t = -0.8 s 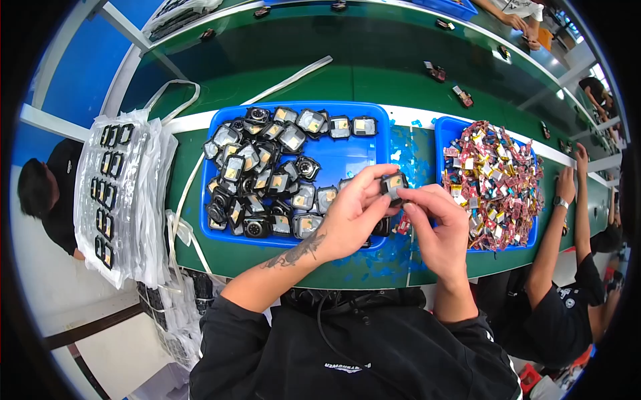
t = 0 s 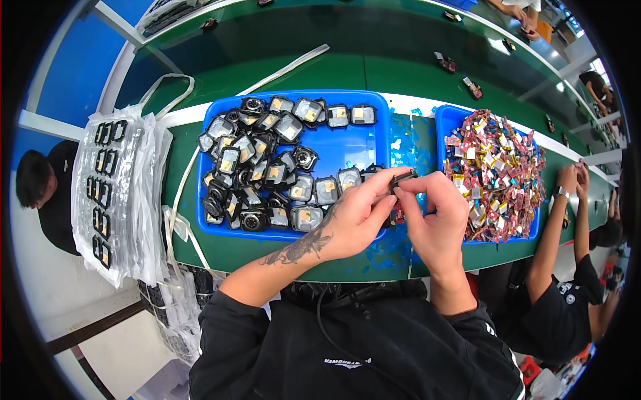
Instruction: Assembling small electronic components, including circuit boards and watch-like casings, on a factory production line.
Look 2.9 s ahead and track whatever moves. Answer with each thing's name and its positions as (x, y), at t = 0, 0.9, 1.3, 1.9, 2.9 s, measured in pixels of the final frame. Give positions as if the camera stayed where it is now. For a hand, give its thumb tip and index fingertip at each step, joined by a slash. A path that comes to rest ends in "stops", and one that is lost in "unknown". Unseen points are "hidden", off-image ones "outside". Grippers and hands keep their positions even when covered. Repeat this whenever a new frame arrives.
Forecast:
black watch casing with screen: (403, 181) (403, 195) (390, 167) (391, 181) (398, 197)
red circuit board with wired battery: (398, 215) (398, 215) (400, 196) (414, 202) (415, 220)
left hand: (392, 200)/(404, 170) (392, 203)/(409, 179) (386, 186)/(390, 150) (394, 203)/(405, 184) (399, 226)/(404, 215)
right hand: (402, 189)/(410, 190) (418, 181)/(415, 177) (394, 209)/(406, 186) (422, 204)/(416, 193) (419, 225)/(417, 219)

